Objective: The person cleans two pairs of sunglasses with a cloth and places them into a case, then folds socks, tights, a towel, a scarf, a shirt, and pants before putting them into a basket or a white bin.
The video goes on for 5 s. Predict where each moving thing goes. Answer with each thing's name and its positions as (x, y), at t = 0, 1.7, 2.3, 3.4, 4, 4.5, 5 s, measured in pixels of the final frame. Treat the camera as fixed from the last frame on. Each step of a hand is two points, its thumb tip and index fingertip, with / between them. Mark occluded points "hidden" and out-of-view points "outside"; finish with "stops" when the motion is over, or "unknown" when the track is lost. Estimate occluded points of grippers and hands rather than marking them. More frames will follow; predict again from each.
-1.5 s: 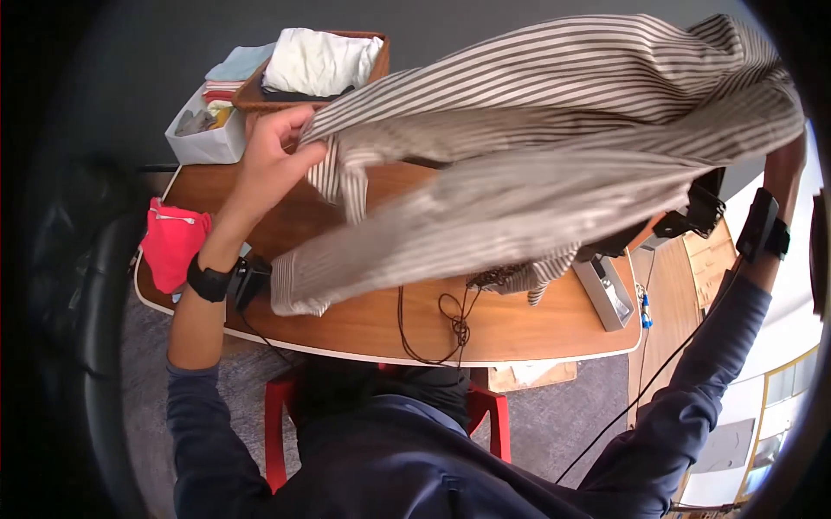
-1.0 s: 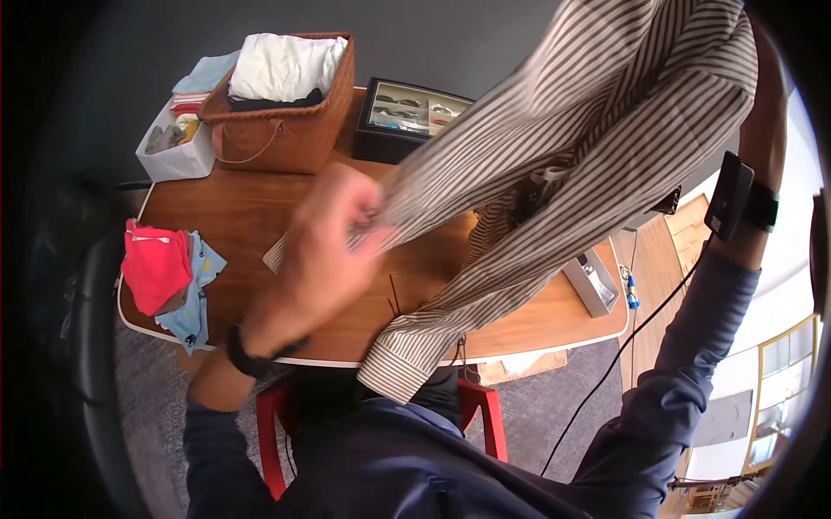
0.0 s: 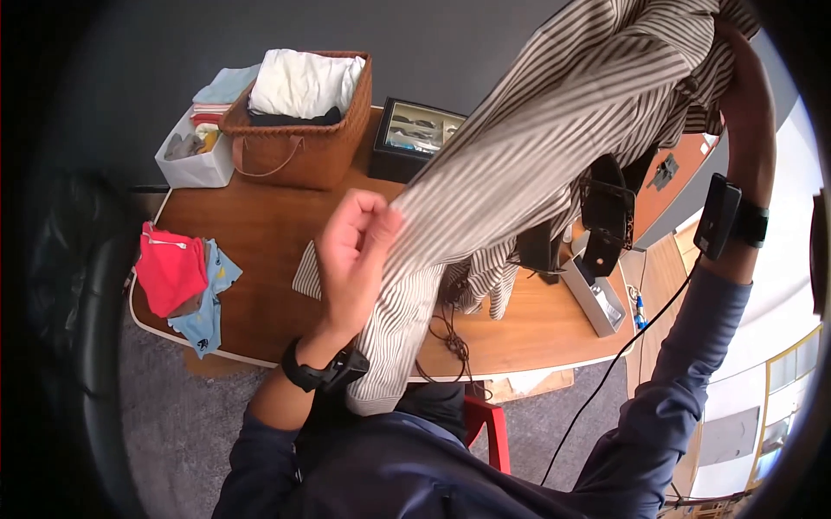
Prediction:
striped shirt with belt and laces: (558, 156) hidden (395, 286) (403, 281) (422, 297) (421, 307) (447, 322)

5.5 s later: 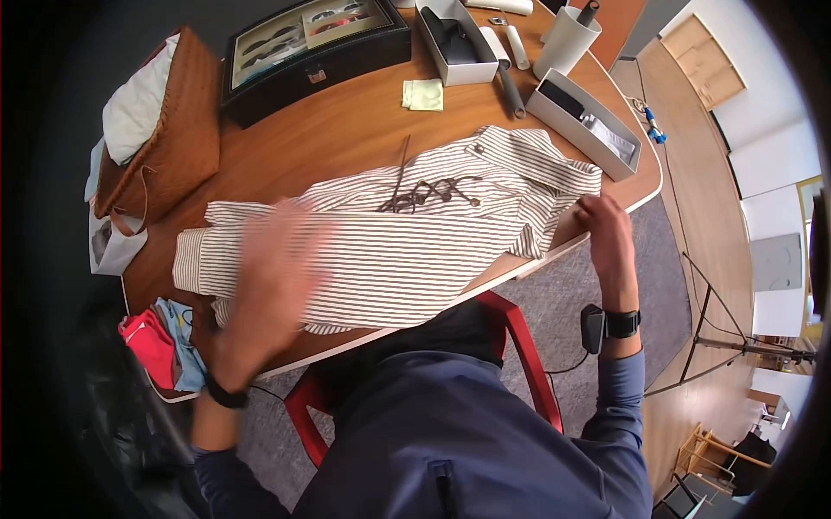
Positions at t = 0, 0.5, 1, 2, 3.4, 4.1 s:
striped shirt with belt and laces: (396, 234) (400, 222) (327, 236) (325, 241) (320, 239) (335, 244)
left hand: (318, 266)/(316, 222) (407, 294)/(408, 237) (452, 323)/(439, 262) (349, 314)/(343, 266) (320, 371)/(307, 340) (305, 293)/(295, 261)
right hand: (596, 191)/(596, 182) (597, 140)/(585, 123) (324, 92)/(314, 79) (426, 232)/(428, 211) (328, 315)/(304, 272) (387, 216)/(390, 196)

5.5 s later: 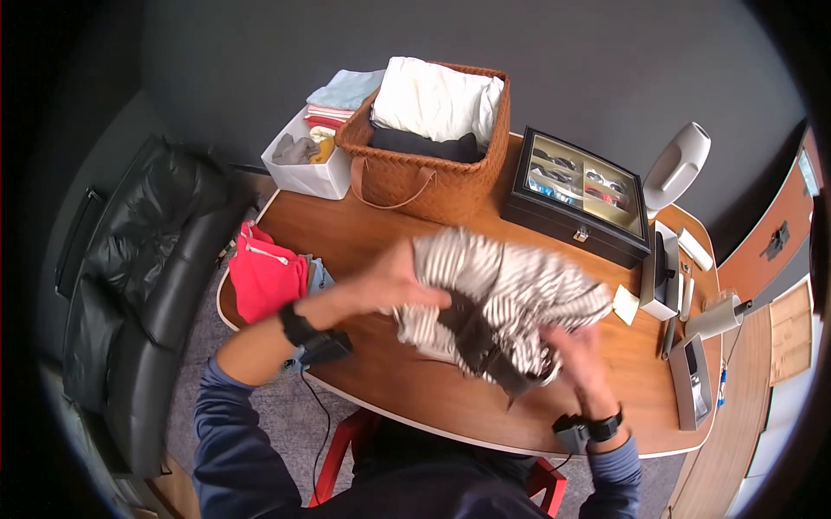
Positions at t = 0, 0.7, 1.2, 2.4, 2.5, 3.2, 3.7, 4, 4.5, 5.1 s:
striped shirt with belt and laces: (493, 305) (416, 130) (435, 131) (445, 135) (445, 136) (433, 135) (418, 134) (426, 132) stops
red shorts: (265, 272) (265, 272) (265, 272) (265, 272) (265, 272) (265, 272) (265, 272) (265, 272) (226, 235) (488, 351)
left hand: (451, 302)/(462, 248) (385, 138)/(397, 93) (421, 152)/(431, 127) (423, 157)/(429, 127) (425, 157)/(429, 127) (436, 122)/(435, 101) (420, 99)/(423, 81) (271, 223)/(268, 213) (201, 210)/(211, 203) (529, 428)/(543, 399)
right hand: (537, 321)/(545, 286) (437, 128)/(454, 128) (473, 152)/(460, 124) (476, 40)/(471, 39) (477, 84)/(468, 81) (475, 150)/(467, 144) (479, 132)/(472, 122) (515, 298)/(501, 291) (530, 392)/(516, 384) (550, 398)/(556, 376)

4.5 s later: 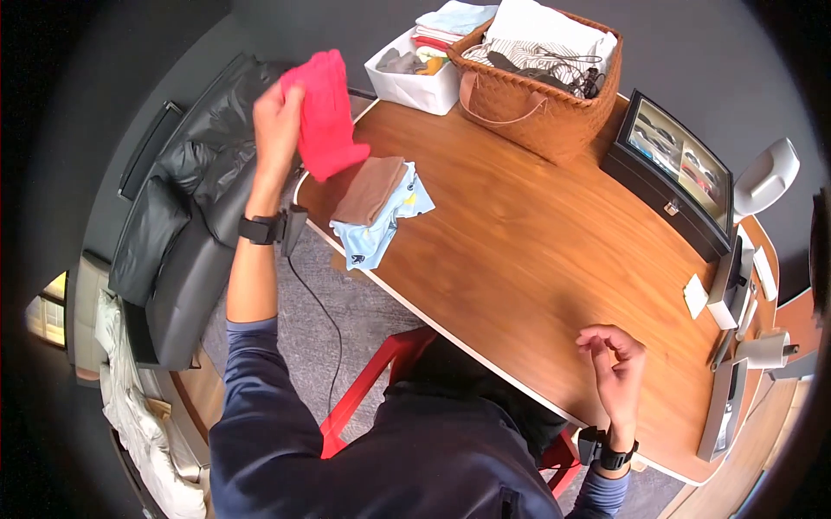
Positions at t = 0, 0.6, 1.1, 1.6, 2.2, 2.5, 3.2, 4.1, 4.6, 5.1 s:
red shorts: (325, 114) (571, 290) (626, 329) (604, 308) (572, 349) (620, 50) (549, 69) (539, 71) stops
folded brown tights: (369, 189) (369, 189) (369, 189) (369, 189) (369, 189) (369, 189) hidden (343, 141) (546, 1) (538, 54)
left hand: (301, 91)/(312, 87) (579, 388)/(602, 359) (574, 391)/(593, 360) (549, 390)/(554, 380) (576, 325)/(592, 308) (606, 34)/(599, 19) (568, 89)/(563, 70) (326, 133)/(337, 130) (493, 10)/(514, 7) (425, 142)/(412, 128)
right hand: (595, 346)/(585, 332) (607, 362)/(618, 342) (678, 354)/(689, 335) (559, 356)/(570, 312) (580, 387)/(578, 370) (627, 398)/(626, 391) (622, 400)/(618, 391) stops

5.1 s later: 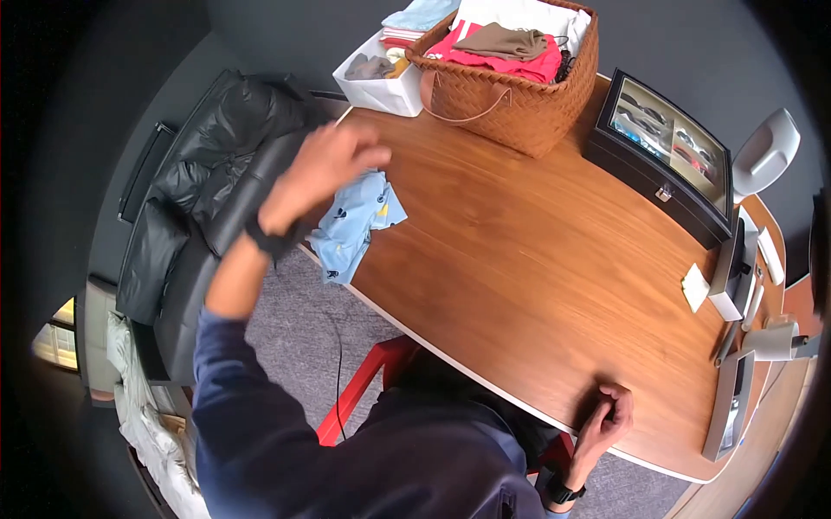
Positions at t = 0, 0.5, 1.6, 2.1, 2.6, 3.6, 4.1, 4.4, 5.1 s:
light blue printed garment: (356, 223) (384, 190) (589, 305) (624, 374) (569, 331) (574, 354) (586, 343) (596, 333) (574, 333)
left hand: (385, 151)/(373, 137) (346, 191)/(358, 167) (476, 291)/(518, 321) (603, 421)/(661, 301) (524, 287)/(526, 277) (584, 348)/(616, 319) (549, 351)/(584, 322) (554, 380)/(589, 360) (544, 389)/(564, 369)
right hand: (610, 403)/(605, 392) (608, 399)/(602, 391) (624, 321)/(627, 307) (648, 385)/(636, 355) (636, 318)/(624, 311) (607, 355)/(622, 323) (638, 326)/(644, 317) (631, 326)/(655, 300) (581, 363)/(583, 330)

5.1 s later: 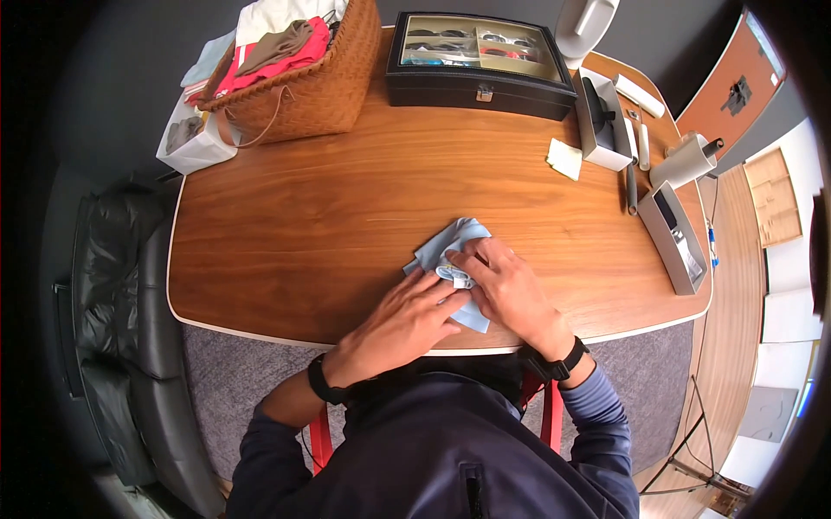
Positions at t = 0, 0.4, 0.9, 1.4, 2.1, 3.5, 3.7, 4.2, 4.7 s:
light blue printed garment: (453, 263) (454, 273) (431, 267) (261, 59) (270, 47) (285, 47) stops
left hand: (456, 328)/(462, 300) (453, 259)/(455, 226) (411, 268)/(417, 235) (258, 43)/(256, 39) (317, 53)/(314, 38) (320, 62)/(312, 46) stops
right hand: (477, 285)/(454, 256) (464, 324)/(439, 283) (483, 331)/(470, 316) (488, 324)/(477, 317) (480, 327)/(472, 319) stops

